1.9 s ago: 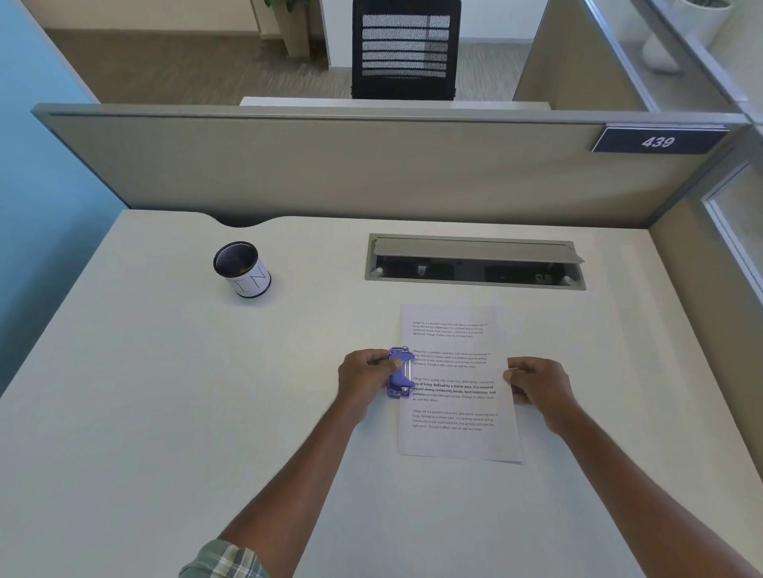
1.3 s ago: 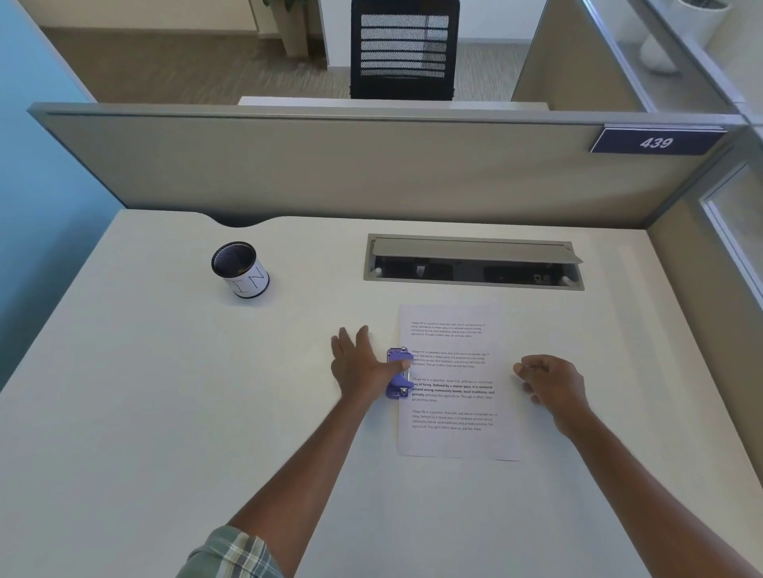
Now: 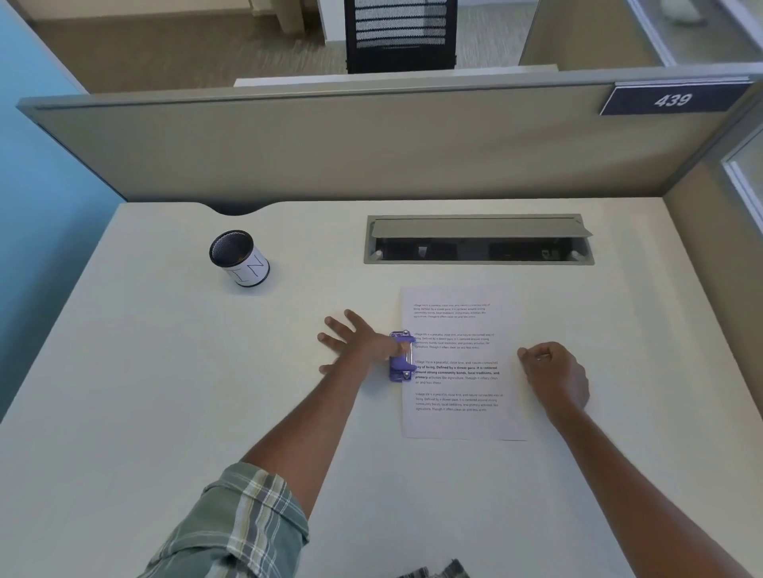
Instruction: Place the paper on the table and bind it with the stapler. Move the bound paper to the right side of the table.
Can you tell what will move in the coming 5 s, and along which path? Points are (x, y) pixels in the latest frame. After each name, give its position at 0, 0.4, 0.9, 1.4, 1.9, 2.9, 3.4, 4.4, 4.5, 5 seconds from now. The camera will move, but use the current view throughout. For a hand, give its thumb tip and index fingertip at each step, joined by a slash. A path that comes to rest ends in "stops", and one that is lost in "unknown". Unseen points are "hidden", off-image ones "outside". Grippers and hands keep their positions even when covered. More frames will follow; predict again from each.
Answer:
printed white paper: (460, 360) (460, 360) (460, 360) (457, 361) (461, 362) (468, 356) (503, 353) (683, 365) (684, 364) (664, 359)
left hand: (409, 347)/(342, 315) (416, 363)/(350, 332) (423, 425)/(357, 369) (421, 426)/(357, 371) (421, 425)/(357, 370) (404, 418)/(366, 378) (434, 399)/(436, 396) (604, 396)/(606, 401) (610, 395)/(612, 400) (622, 394)/(626, 396)
right hand: (526, 350)/(531, 363) (522, 363)/(522, 367) (513, 421)/(524, 409) (500, 429)/(520, 412) (496, 389)/(510, 390) (514, 366)/(514, 361) (550, 368)/(550, 361) (730, 372)/(739, 367) (735, 367)/(741, 354) (674, 388)/(691, 371)

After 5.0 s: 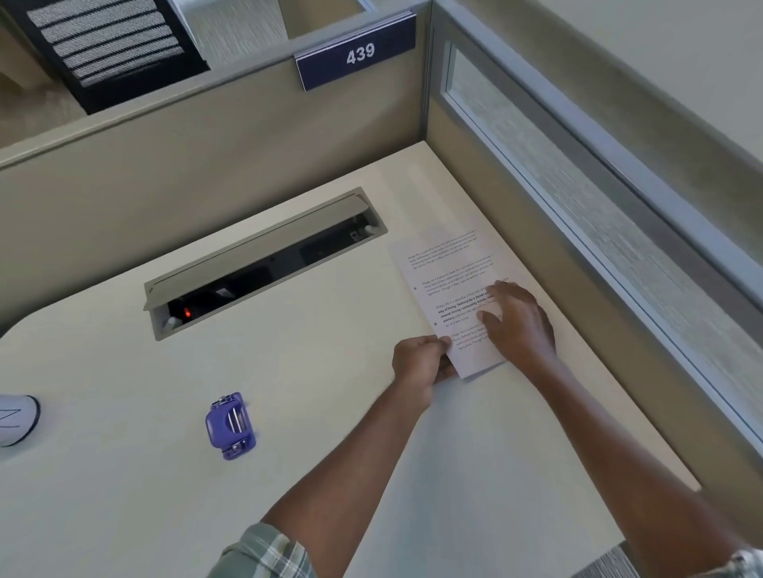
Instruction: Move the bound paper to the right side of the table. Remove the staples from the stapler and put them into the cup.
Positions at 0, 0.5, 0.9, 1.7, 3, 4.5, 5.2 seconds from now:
purple hole punch (stapler): (230, 425) (230, 425) (230, 425) (231, 424) (210, 431) (22, 563) (14, 569)
left hand: (448, 346)/(452, 346) (454, 345)/(457, 347) (433, 364)/(437, 366) (203, 427)/(197, 432) (191, 437)/(193, 445) outside/(9, 576) (122, 481)/(128, 469)
right hand: (485, 317)/(494, 293) (489, 317)/(497, 291) (489, 314)/(499, 284) (272, 413)/(273, 398) (224, 430)/(238, 443) (38, 573)/(51, 573) (189, 469)/(196, 467)

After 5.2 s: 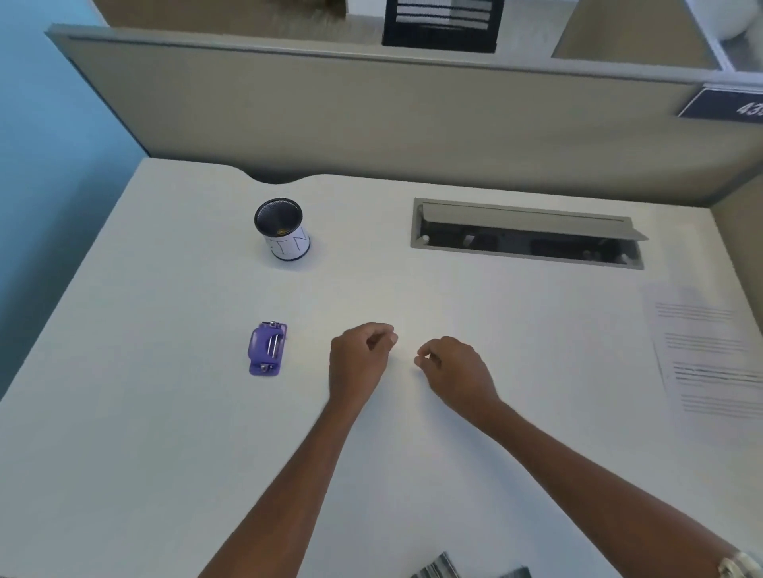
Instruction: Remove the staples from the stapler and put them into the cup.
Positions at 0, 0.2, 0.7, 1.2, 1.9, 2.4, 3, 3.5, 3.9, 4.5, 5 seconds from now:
left hand: (388, 336)/(390, 330) (435, 340)/(434, 332) (446, 331)/(448, 322) (453, 317)/(451, 331) (451, 314)/(449, 325) (446, 329)/(444, 331) (439, 374)/(441, 379) (438, 374)/(441, 380) (438, 372)/(439, 379) (413, 355)/(417, 369) (314, 258)/(317, 271)
right hand: (422, 359)/(422, 361) (467, 363)/(464, 362) (468, 374)/(472, 384) (476, 389)/(478, 390) (472, 363)/(475, 380) (483, 368)/(474, 373) (477, 368)/(471, 371) (473, 369)/(473, 375) (476, 365)/(463, 369) (443, 341)/(446, 343) (351, 247)/(354, 249)

